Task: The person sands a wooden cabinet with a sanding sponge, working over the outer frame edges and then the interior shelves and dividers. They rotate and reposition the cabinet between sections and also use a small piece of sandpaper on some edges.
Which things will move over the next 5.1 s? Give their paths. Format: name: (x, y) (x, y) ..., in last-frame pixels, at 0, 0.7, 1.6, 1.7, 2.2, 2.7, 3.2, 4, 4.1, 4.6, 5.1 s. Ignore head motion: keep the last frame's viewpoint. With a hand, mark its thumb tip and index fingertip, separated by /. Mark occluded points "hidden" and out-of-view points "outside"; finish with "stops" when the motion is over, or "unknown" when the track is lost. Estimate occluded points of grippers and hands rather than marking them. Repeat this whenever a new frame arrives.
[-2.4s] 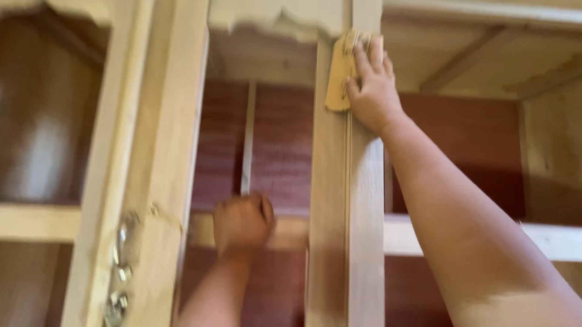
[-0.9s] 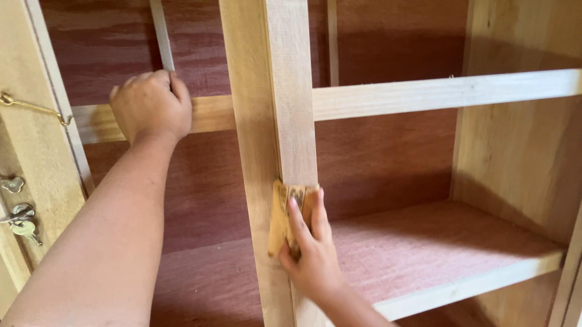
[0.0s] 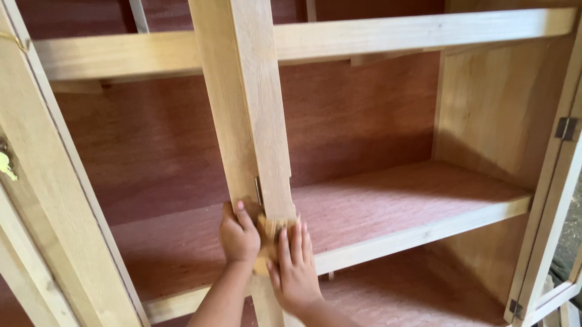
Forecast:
folded sandpaper with yellow backing: (273, 241) (268, 200) (265, 190) (265, 198) (271, 189) (268, 198) (264, 187) (281, 261) (271, 223) (267, 217) (264, 192)
left hand: (241, 200)/(243, 203) (233, 203)/(236, 204) (228, 206)/(237, 206) (221, 205)/(237, 206) (239, 208)/(235, 200) (220, 206)/(239, 204) (234, 203)/(236, 198) (227, 208)/(229, 208) stops
right hand: (269, 252)/(284, 220) (269, 214)/(293, 181) (263, 209)/(291, 175) (257, 209)/(292, 172) (247, 204)/(294, 165) (240, 216)/(295, 176) (246, 200)/(288, 170) (276, 245)/(295, 210) (271, 226)/(289, 195) (283, 218)/(288, 190) (279, 186)/(284, 161)

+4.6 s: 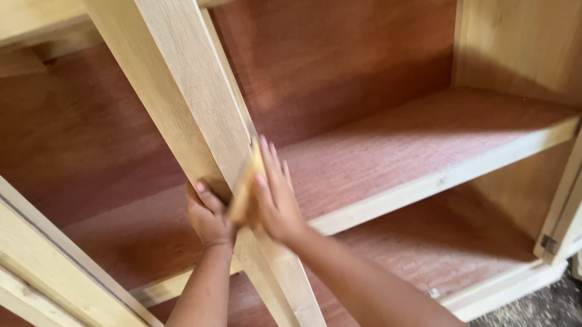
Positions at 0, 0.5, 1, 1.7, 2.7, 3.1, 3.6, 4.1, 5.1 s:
folded sandpaper with yellow backing: (246, 184) (234, 157) (234, 185) (259, 239) outside outside outside outside outside
left hand: (201, 181)/(209, 178) (199, 181)/(208, 181) (193, 183)/(207, 183) (193, 184)/(198, 180) (276, 321)/(262, 311) outside/(265, 318) (274, 324)/(264, 317) (277, 326)/(268, 319) outside
right hand: (264, 183)/(268, 150) (249, 148)/(254, 116) (199, 183)/(260, 124) (266, 212)/(274, 183) outside outside outside/(328, 325) outside/(334, 325) outside

